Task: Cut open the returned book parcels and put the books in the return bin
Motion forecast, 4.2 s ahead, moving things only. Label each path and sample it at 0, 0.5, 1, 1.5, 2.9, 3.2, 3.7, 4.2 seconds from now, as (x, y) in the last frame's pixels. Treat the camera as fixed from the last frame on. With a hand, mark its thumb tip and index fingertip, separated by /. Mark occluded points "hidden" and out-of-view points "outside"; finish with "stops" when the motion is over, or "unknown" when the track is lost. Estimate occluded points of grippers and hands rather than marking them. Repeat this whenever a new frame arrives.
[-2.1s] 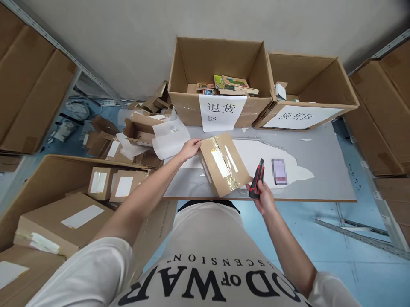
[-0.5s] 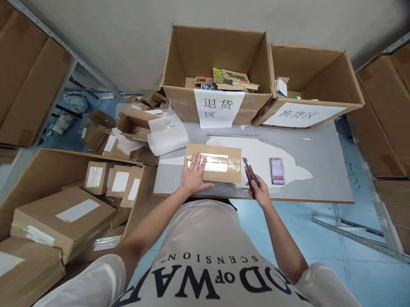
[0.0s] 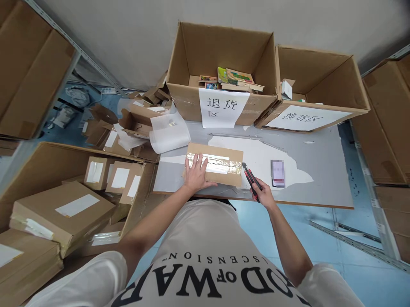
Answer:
red and black utility knife: (252, 180) (254, 189) (257, 199) (258, 182) (240, 187) stops
left hand: (216, 183)/(208, 159) (216, 185)/(208, 160) (216, 186)/(208, 160) (214, 184)/(209, 162) (211, 199)/(210, 174) (210, 200)/(210, 176) (202, 188)/(203, 165) (186, 179)/(193, 153)
right hand: (253, 184)/(250, 177) (255, 195)/(250, 187) (260, 202)/(254, 195) (256, 185)/(259, 178) (227, 154)/(223, 150) (226, 137)/(231, 136) (226, 148)/(218, 142) (209, 176)/(210, 167)

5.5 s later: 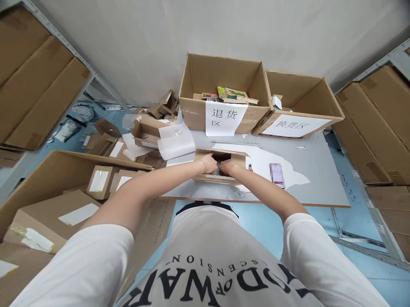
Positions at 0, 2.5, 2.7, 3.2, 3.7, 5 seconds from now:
taped cardboard parcel: (220, 166) hidden (219, 172) (218, 172) (210, 173) (218, 167)
black paperback book: hidden (214, 169) (215, 169) (217, 167) (222, 164) (219, 159)
white foam sleeve: hidden (214, 167) (214, 167) (216, 165) (220, 160) (218, 152)
right hand: (216, 174)/(217, 171) (216, 168)/(221, 170) (217, 168)/(221, 170) (225, 168)/(222, 163) (237, 163)/(234, 159) (235, 158)/(237, 159)

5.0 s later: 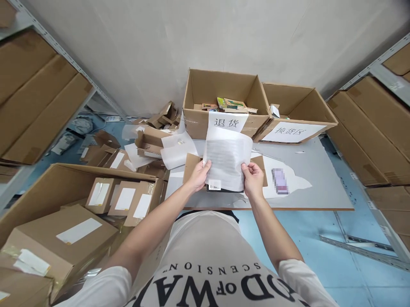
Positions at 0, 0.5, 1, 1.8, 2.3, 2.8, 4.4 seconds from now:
black paperback book: (226, 165) (225, 157) (230, 163) (240, 161) (237, 156) (224, 155) (240, 122)
white foam sleeve: (227, 159) (222, 146) (222, 139) (184, 145) (177, 156) stops
left hand: (211, 161)/(216, 160) (208, 151)/(212, 152) (205, 146)/(209, 145) (174, 150)/(159, 145) (243, 175)/(234, 155) (217, 165)/(216, 157) (224, 171)/(219, 159)
right hand: (242, 164)/(244, 165) (234, 178)/(234, 174) (239, 181)/(239, 179) (251, 179)/(251, 175) (244, 177)/(245, 170) (242, 170)/(242, 156) (252, 139)/(249, 130)

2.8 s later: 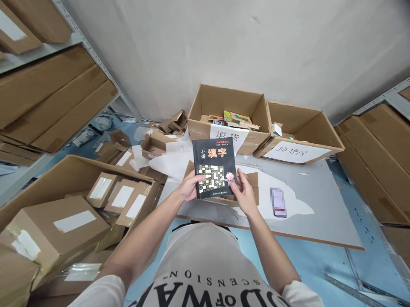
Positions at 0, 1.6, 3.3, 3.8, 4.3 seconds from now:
taped cardboard parcel: (221, 189) (221, 189) hidden hidden (120, 103)
black paperback book: (215, 168) (236, 138) hidden hidden hidden
left hand: (207, 178)/(209, 169) (214, 185)/(212, 171) unknown
right hand: (231, 186)/(234, 171) (246, 156)/(245, 146) unknown

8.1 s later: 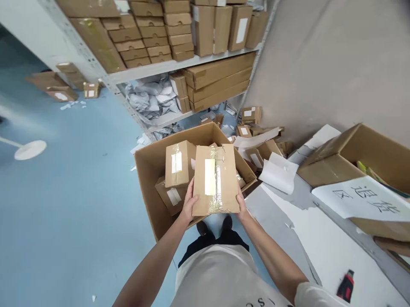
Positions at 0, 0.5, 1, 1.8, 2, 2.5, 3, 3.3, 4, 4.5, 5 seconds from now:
taped cardboard parcel with white labels: (216, 180) (289, 205) (334, 240) (332, 242) (332, 243) (328, 241) stops
left hand: (198, 195)/(195, 179) (272, 211)/(269, 191) (320, 239)/(318, 220) (316, 239)/(317, 221) (316, 239)/(318, 222) (333, 204)/(326, 200) unknown

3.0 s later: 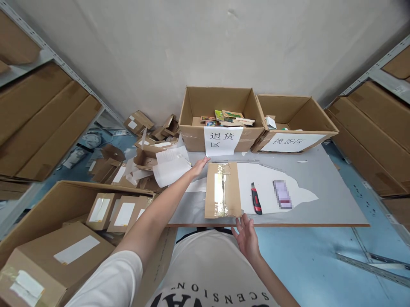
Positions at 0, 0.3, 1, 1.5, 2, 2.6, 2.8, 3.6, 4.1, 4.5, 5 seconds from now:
right hand: (253, 220)/(245, 210) (253, 222)/(245, 211) (254, 223)/(246, 212) (255, 222)/(246, 212) (256, 222)/(247, 213) (256, 221)/(246, 212) (254, 220)/(244, 213) (250, 176)/(244, 179) (245, 174)/(242, 173) (250, 193)/(246, 189) (239, 211)/(241, 198)

